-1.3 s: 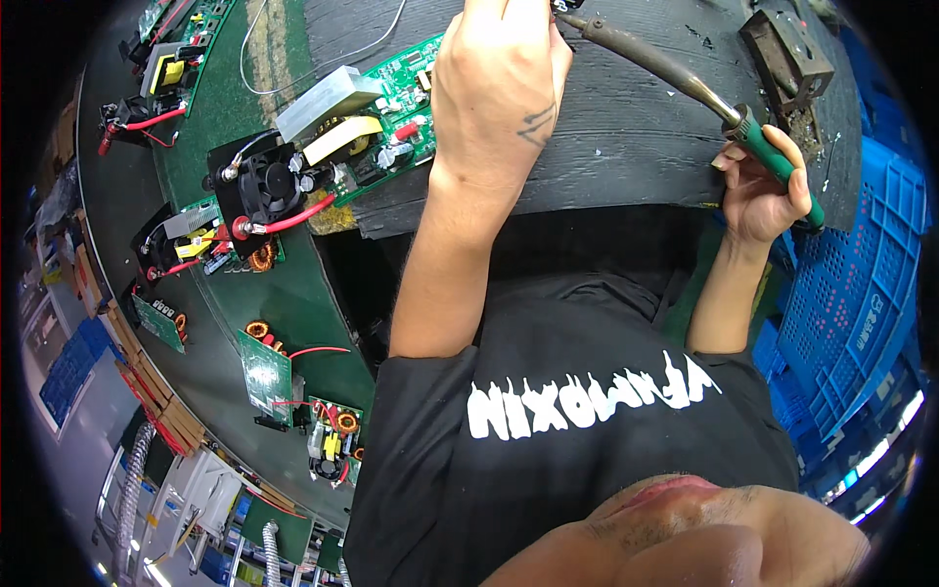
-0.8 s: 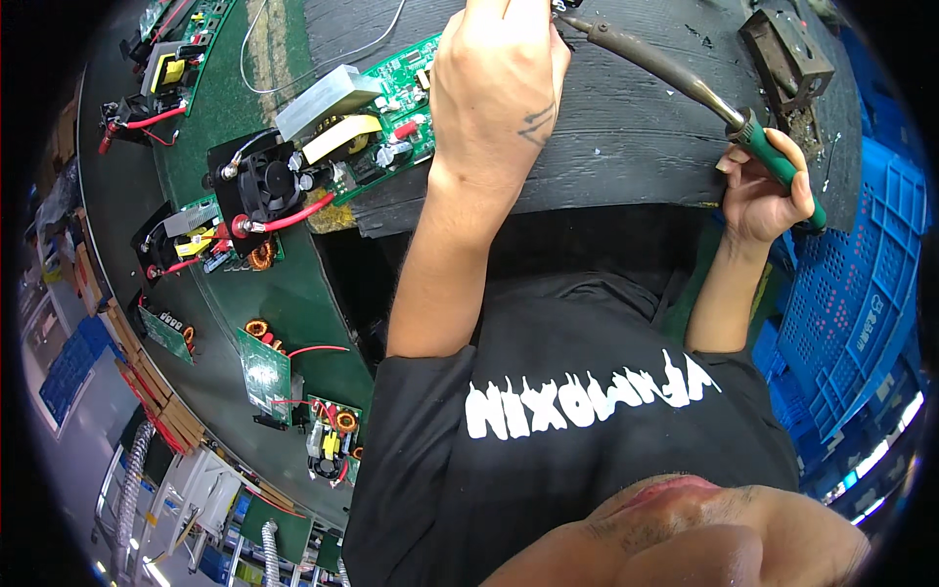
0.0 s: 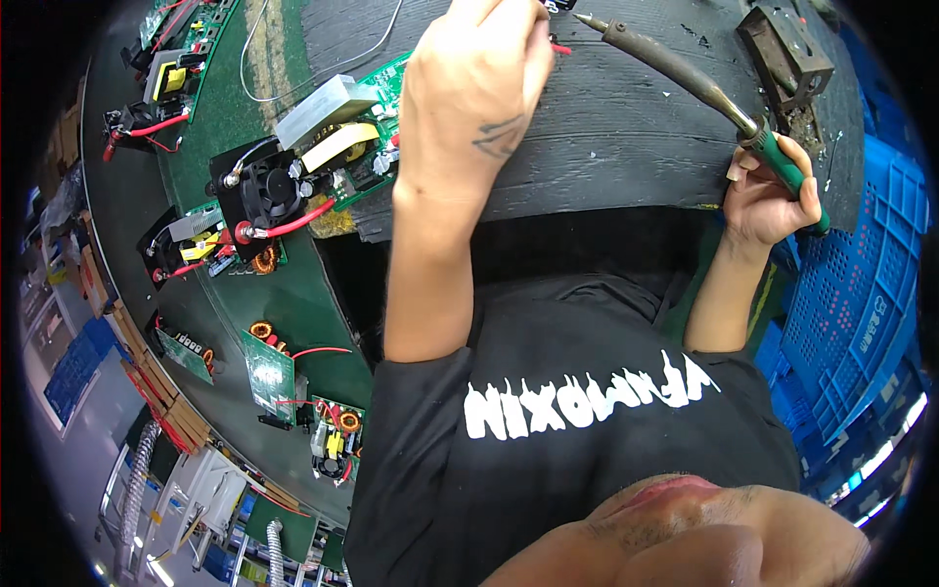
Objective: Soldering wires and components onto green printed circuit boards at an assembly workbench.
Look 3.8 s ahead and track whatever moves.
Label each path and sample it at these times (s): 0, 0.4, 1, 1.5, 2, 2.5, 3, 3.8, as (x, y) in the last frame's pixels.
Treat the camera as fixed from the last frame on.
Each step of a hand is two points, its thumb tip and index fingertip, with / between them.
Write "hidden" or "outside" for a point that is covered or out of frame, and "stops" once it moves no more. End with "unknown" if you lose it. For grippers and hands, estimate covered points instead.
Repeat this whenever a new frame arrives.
thin red wire: (560, 48) (560, 48) (554, 35) (546, 21) (548, 18) (551, 15) (547, 17) (544, 20)
left hand: (547, 20)/outside (527, 54)/(546, 21) (575, 36)/(564, 20) (553, 19)/(545, 8) (561, 16)/(550, 13) (556, 17)/(554, 3) (551, 16)/(545, 12) (555, 15)/(545, 9)
right hand: (817, 196)/(782, 139) (817, 195)/(782, 138) (816, 192)/(782, 135) (814, 185)/(775, 125) (810, 182)/(765, 119) stops

